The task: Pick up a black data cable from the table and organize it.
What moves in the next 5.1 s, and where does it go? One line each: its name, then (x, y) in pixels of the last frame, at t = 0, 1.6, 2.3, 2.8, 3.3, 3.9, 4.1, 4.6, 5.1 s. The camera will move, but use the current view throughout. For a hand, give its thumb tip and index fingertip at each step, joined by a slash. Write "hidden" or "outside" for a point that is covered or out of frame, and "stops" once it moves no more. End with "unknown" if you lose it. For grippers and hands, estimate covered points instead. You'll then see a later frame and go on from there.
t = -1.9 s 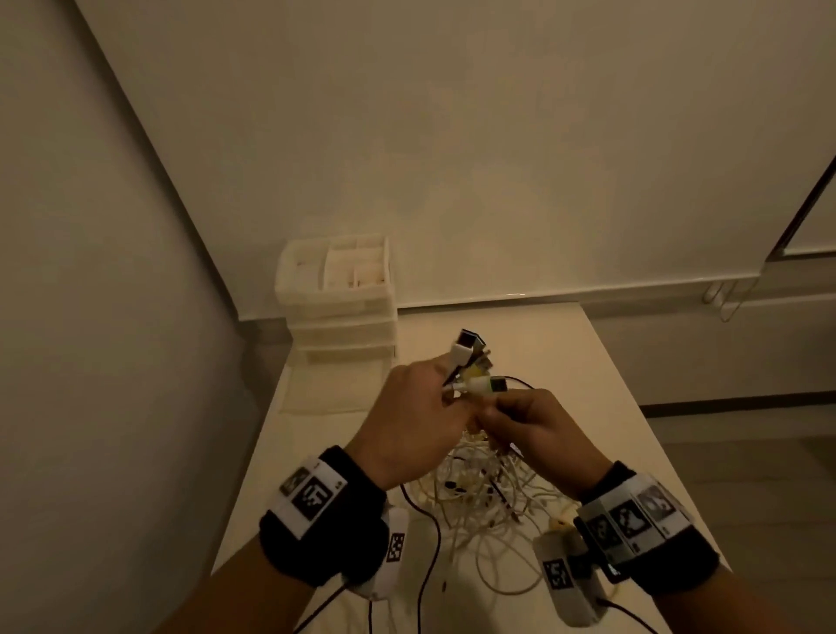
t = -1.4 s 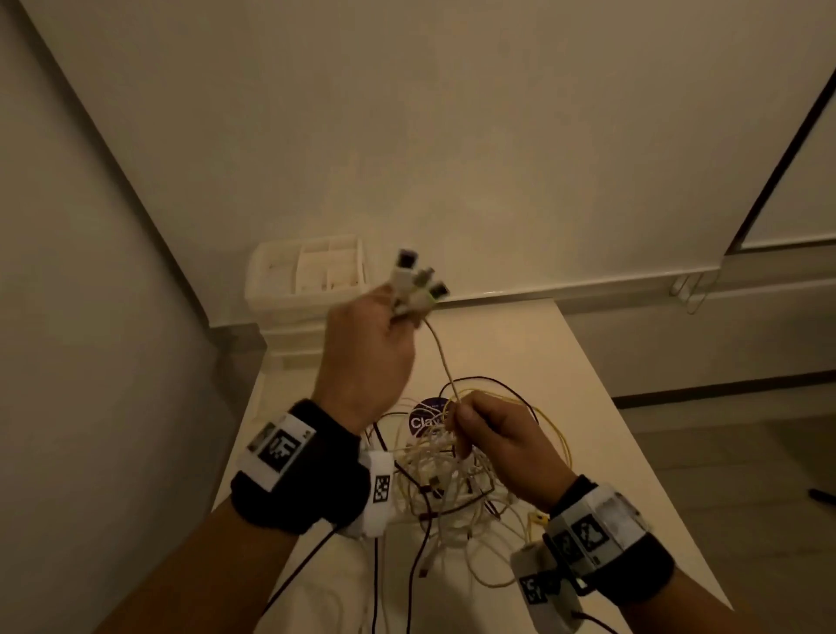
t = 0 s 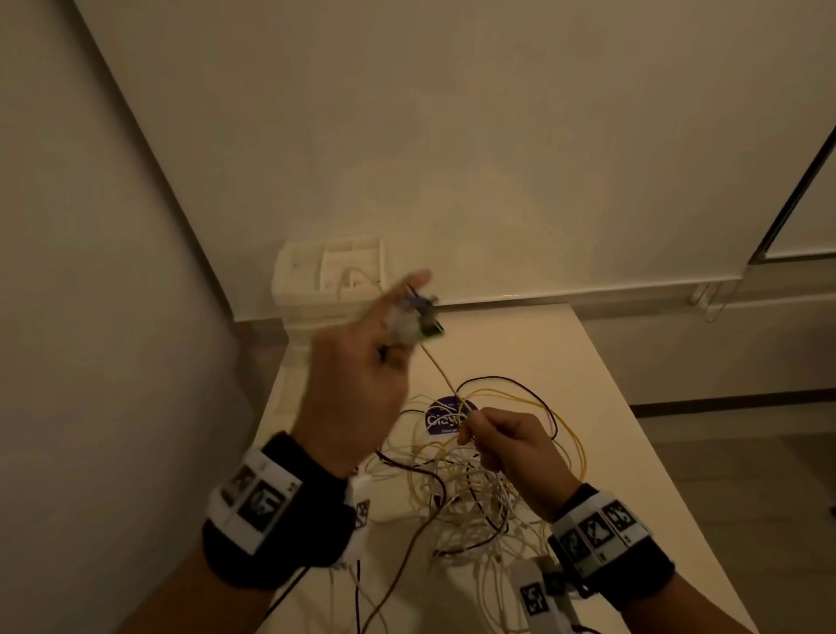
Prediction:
bundle of data cables: (413, 322) (296, 434) (260, 362) (272, 336) (370, 365) (402, 358) (400, 356) (364, 352) (378, 370)
yellow data cable: (570, 434) (570, 434) (570, 434) (570, 434) (570, 434) (570, 434) (579, 469) (572, 499) (431, 420)
left hand: (411, 327)/(426, 288) (342, 446)/(288, 501) (277, 378)/(242, 428) (307, 354)/(274, 403) (407, 370)/(381, 417) (419, 371)/(420, 392) (413, 361)/(422, 395) (382, 360)/(373, 390) (412, 386)/(402, 412)
right hand: (472, 411)/(463, 447) outside/(484, 568) outside outside (620, 549)/(608, 533) (563, 532)/(570, 533) (576, 531)/(584, 545) (618, 509)/(612, 517) (407, 434)/(399, 435)

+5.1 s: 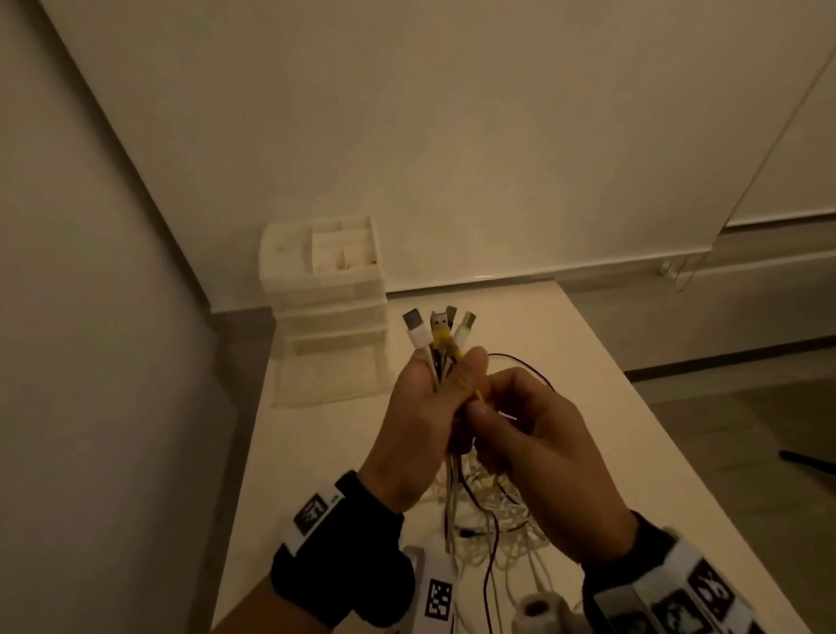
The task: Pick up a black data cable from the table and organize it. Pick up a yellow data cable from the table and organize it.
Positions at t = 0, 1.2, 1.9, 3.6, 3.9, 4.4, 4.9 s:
bundle of data cables: (440, 340) (496, 414) (377, 289) (384, 347) (403, 398) (287, 281) (395, 283)
yellow data cable: (475, 392) (506, 412) (487, 340) (436, 522) (423, 521) (403, 519) (486, 501)
left hand: (484, 353)/(467, 383) (524, 439)/(521, 428) (423, 298)/(417, 292) (417, 350)/(385, 417) (443, 416)/(412, 495) (296, 298)/(315, 386) (408, 286)/(407, 346)
right hand: (477, 404)/(469, 406) (510, 410)/(506, 451) (538, 412)/(549, 463) outside/(578, 553) (366, 572)/(363, 595) outside (545, 602)/(516, 534)

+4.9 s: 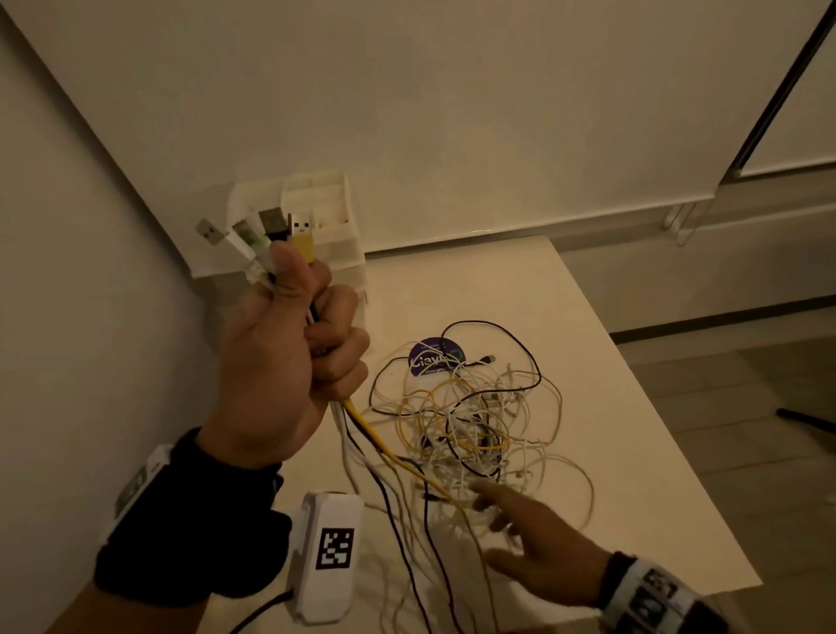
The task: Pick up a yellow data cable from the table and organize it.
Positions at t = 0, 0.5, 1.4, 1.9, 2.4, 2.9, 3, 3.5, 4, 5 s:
bundle of data cables: (272, 243) (323, 221) (327, 224) (248, 244) (291, 272) (280, 229) (248, 216) (281, 218) (398, 252) (454, 342)
yellow data cable: (398, 463) (422, 383) (404, 395) (332, 438) (328, 461) (381, 448) (367, 433) (340, 441) (399, 443) (392, 525)
black data cable: (533, 361) (533, 361) (527, 342) (466, 282) (393, 392) (388, 361) (375, 375) (375, 381) (450, 303) (460, 402)
left hand: (284, 246)/(297, 310) (347, 215)/(343, 280) (350, 224)/(341, 280) (274, 241)/(272, 304) (337, 271)/(319, 309) (294, 221)/(319, 278) (261, 207)/(295, 262) (356, 242)/(326, 278) (433, 264)/(423, 290) (455, 354)/(462, 357)
right hand: (485, 552)/(466, 490) (480, 353)/(471, 348) (488, 313)/(478, 311) (469, 200)/(461, 193) (371, 296)/(368, 315) (394, 388)/(386, 411) (416, 396)/(407, 425) (436, 388)/(440, 415) (458, 317)/(453, 346) (471, 338)/(472, 369)

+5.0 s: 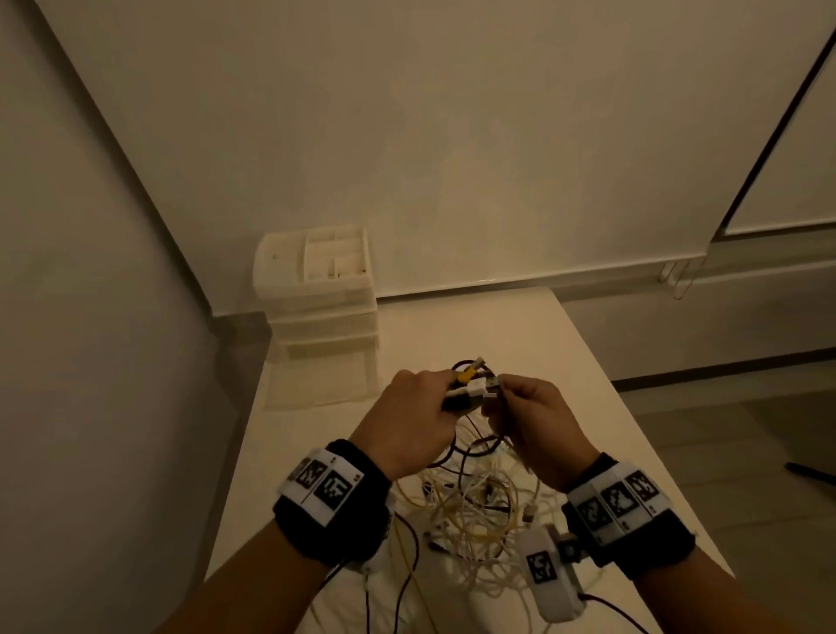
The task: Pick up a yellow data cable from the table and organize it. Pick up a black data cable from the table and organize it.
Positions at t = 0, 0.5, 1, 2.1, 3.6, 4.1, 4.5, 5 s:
bundle of data cables: (468, 390) (449, 360) (342, 300) (380, 361) (410, 350) (403, 345) (419, 331) (417, 331)
yellow data cable: (408, 569) (398, 548) (388, 527) (372, 586) (487, 591) (492, 562) (476, 537) (442, 523)
black data cable: (473, 447) (506, 387) (462, 339) (420, 551) (522, 590) (529, 557) (504, 520) (460, 495)
white data cable: hidden hidden hidden hidden (584, 522) (572, 498) (517, 390) (439, 346)
left hand: (469, 400)/(475, 404) (465, 366)/(460, 364) (365, 296)/(345, 295) (416, 367)/(402, 399) (458, 373)/(407, 393) (414, 340)/(416, 400) (451, 328)/(432, 383) (459, 341)/(447, 366)
right hand: (484, 386)/(484, 416) (484, 420)/(485, 438) (498, 432)/(507, 463) (463, 606)/(488, 482) (597, 575)/(587, 583) (557, 507)/(556, 532) (519, 335)/(516, 359) (450, 363)/(436, 374)

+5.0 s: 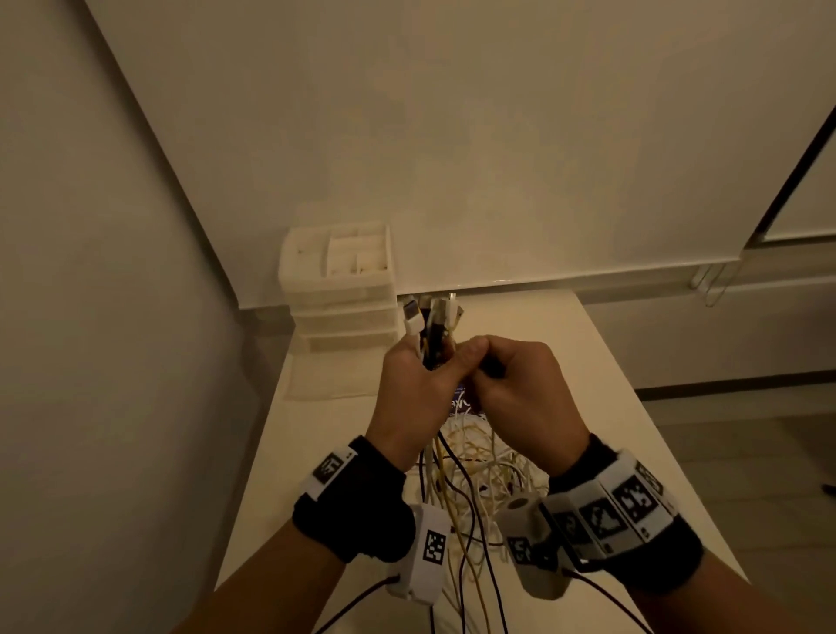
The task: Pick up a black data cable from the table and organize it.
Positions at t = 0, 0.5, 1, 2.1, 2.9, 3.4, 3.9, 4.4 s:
bundle of data cables: (434, 327) (392, 287) (415, 319) (362, 290) (367, 271) (315, 292) (323, 312) (310, 330)
yellow data cable: (452, 516) (423, 525) (393, 534) (421, 513) (423, 484) (373, 500) (350, 532) hidden
black data cable: (470, 490) (463, 501) (422, 499) (433, 472) (446, 482) (412, 505) (388, 565) (347, 567)
white data cable: (456, 342) (437, 388) (455, 408) (465, 394) (452, 371) (526, 575) (458, 627) (337, 567)
left hand: (475, 338)/(462, 363) (407, 282)/(422, 326) (454, 346)/(433, 360) (402, 298)/(400, 304) (397, 262)/(384, 277) (358, 300)/(348, 321) (352, 319)/(318, 367) (310, 350)/(309, 405)
right hand: (466, 360)/(451, 370) (448, 403)/(460, 411) (470, 396)/(489, 435) (523, 392)/(537, 410) (497, 446)/(495, 476) (555, 620)/(541, 614) outside/(510, 582) (348, 588)/(372, 626)

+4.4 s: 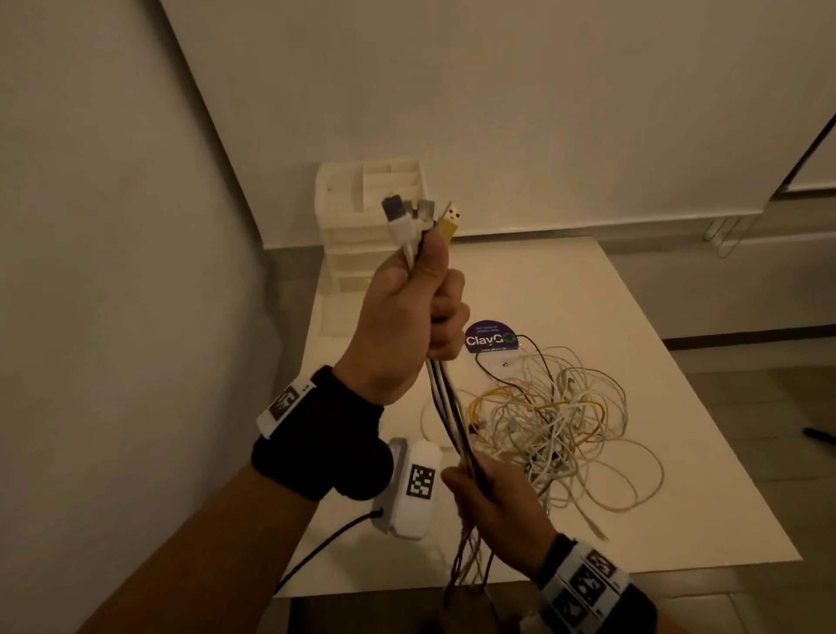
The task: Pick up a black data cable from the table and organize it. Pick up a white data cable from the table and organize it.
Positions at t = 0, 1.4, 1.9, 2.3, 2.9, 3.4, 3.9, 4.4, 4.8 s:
bundle of data cables: (418, 227) (505, 226) (528, 226) (500, 209) (516, 255) (507, 206) (442, 198) (551, 218) (450, 181)
black data cable: (460, 438) (572, 439) (574, 412) (567, 401) (509, 419) (538, 402) (520, 388) (572, 406) (553, 382)
white data cable: (653, 484) (611, 476) (560, 322) (520, 288) (540, 321) (544, 268) (515, 335) (580, 264) (512, 268)
left hand: (437, 237)/(439, 287) (527, 229)/(515, 267) (571, 232)/(552, 259) (514, 204)/(537, 236) (543, 283)/(543, 271) (535, 217)/(538, 230) (486, 209)/(474, 196) (568, 224)/(572, 236) (474, 176)/(483, 201)
right hand: (442, 469)/(463, 500) (616, 420)/(621, 423) (560, 270)/(553, 259) (539, 290)/(544, 301) (554, 304)/(583, 323) (571, 295)/(558, 330) (563, 321)/(593, 350) (601, 276)/(587, 319) (566, 334)/(580, 373)

